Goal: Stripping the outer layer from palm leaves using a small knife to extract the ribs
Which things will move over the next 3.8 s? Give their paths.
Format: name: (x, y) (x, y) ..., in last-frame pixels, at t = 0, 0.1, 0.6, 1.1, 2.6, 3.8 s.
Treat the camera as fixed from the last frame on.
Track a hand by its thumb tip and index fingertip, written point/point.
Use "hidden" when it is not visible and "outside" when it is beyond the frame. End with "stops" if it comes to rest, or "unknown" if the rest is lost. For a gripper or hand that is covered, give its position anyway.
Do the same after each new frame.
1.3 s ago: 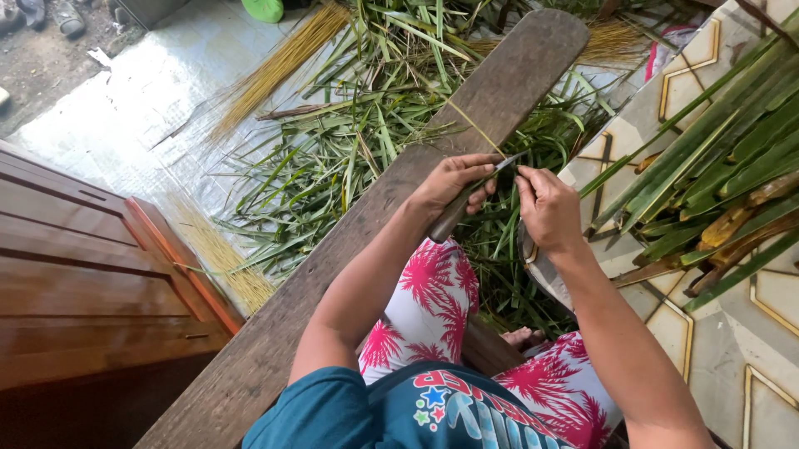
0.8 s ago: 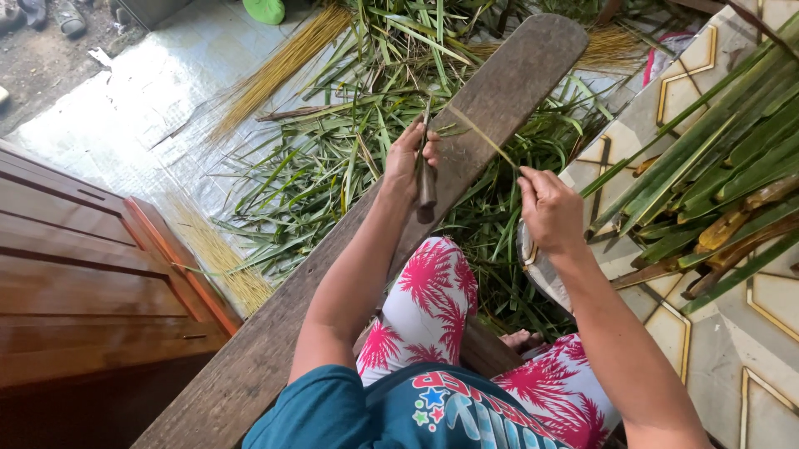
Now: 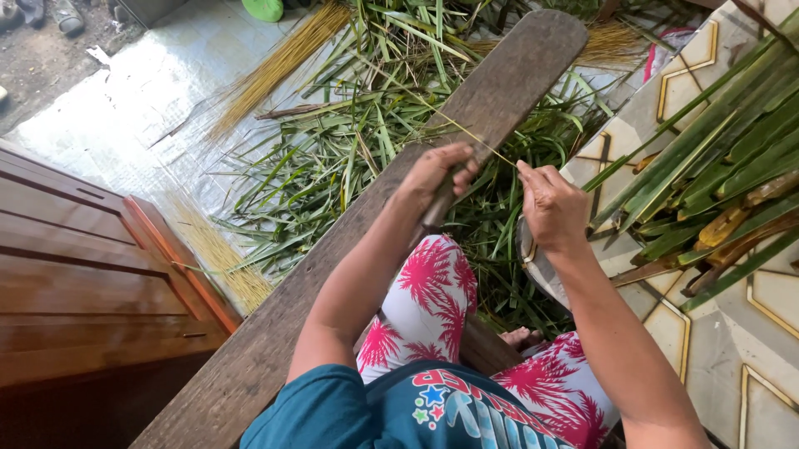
small knife with wooden handle: (448, 190) (434, 183) (447, 190) (424, 174) (442, 170) (425, 144)
thin yellow palm leaf rib: (457, 125) (456, 125) (465, 113) (455, 122) (447, 149) (531, 73)
left hand: (467, 153)/(471, 148) (445, 142)/(450, 138) (464, 151)/(470, 151) (429, 129)/(430, 124) (450, 152)/(456, 132) (423, 115)/(424, 105)
right hand: (522, 175)/(518, 167) (519, 176)/(515, 168) (526, 175)/(525, 167) (520, 179)/(517, 171) (503, 192)/(496, 185) (526, 160)/(519, 159)

